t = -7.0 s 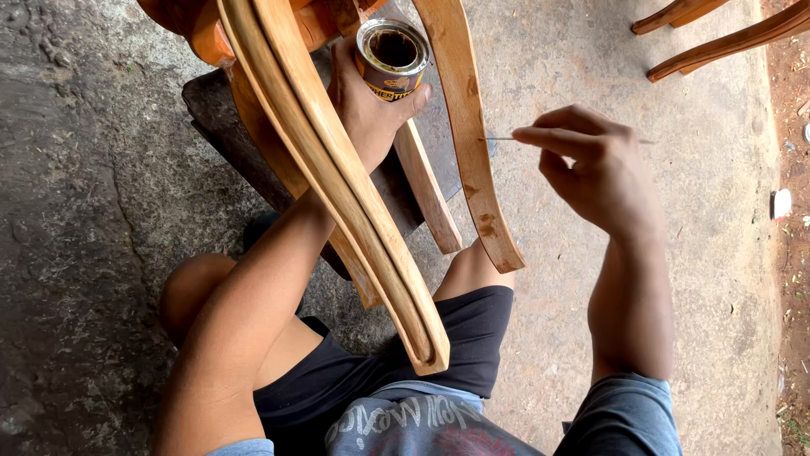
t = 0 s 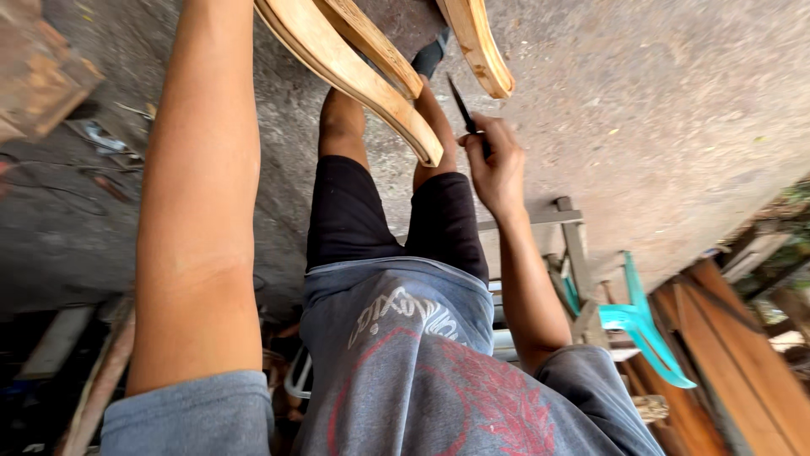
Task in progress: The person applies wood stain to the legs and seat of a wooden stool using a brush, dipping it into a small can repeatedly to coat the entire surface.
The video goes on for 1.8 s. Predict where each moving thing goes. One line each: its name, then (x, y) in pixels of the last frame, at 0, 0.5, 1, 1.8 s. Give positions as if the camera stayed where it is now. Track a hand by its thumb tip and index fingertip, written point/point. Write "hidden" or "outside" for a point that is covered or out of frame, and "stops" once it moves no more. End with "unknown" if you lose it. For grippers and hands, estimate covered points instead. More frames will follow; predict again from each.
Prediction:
black-handled knife applicator: (467, 117) (467, 107) (400, 85) (433, 173)
right hand: (472, 135)/(472, 116) (473, 129)/(478, 102) (418, 133)/(428, 104) (430, 193)/(446, 179)

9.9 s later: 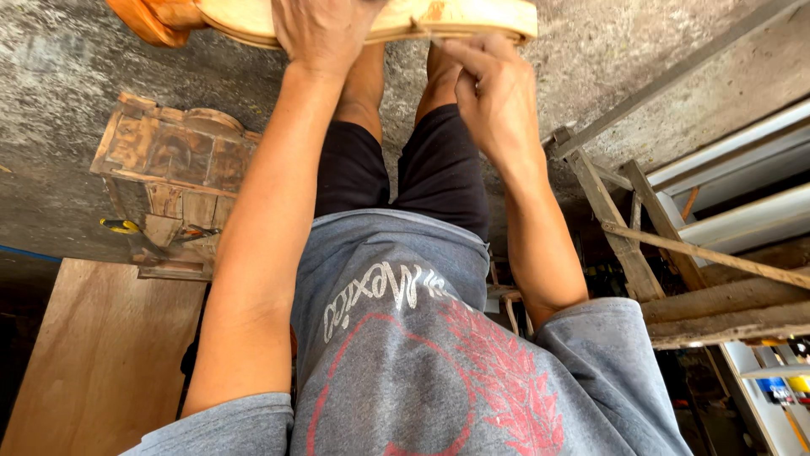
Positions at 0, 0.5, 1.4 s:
right hand: (473, 65)/(455, 35) (474, 68)/(456, 35) (462, 69)/(438, 33)

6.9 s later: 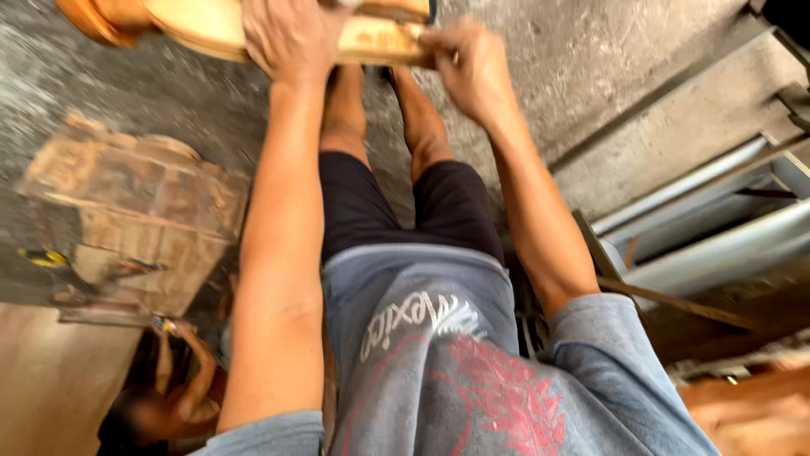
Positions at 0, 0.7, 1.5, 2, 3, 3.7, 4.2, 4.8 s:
black-handled knife applicator: (433, 46) (449, 122) (433, 102) (440, 109) (427, 107) stops
right hand: (442, 63)/(421, 43) (447, 142)/(452, 125) (421, 115)/(438, 104) (421, 123)/(441, 113) (421, 120)/(436, 104) (425, 111)/(437, 99) stops

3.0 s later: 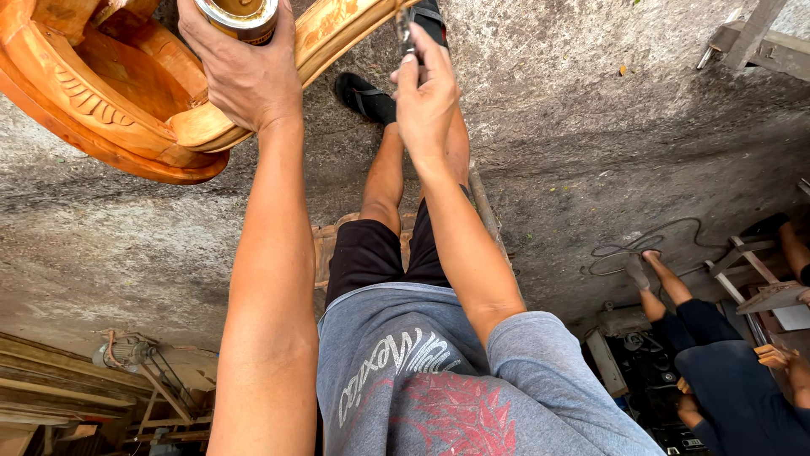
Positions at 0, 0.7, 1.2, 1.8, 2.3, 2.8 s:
small open can of wood stain: (239, 15) (242, 18) (244, 21) (241, 18) (241, 4) outside
black-handled knife applicator: (408, 38) (418, 24) (421, 27) (415, 30) (438, 93) (430, 55)
right hand: (412, 58)/(415, 26) (416, 45)/(417, 20) (417, 47)/(420, 18) (421, 44)/(421, 15) (439, 103)/(441, 83) (436, 71)/(438, 50)

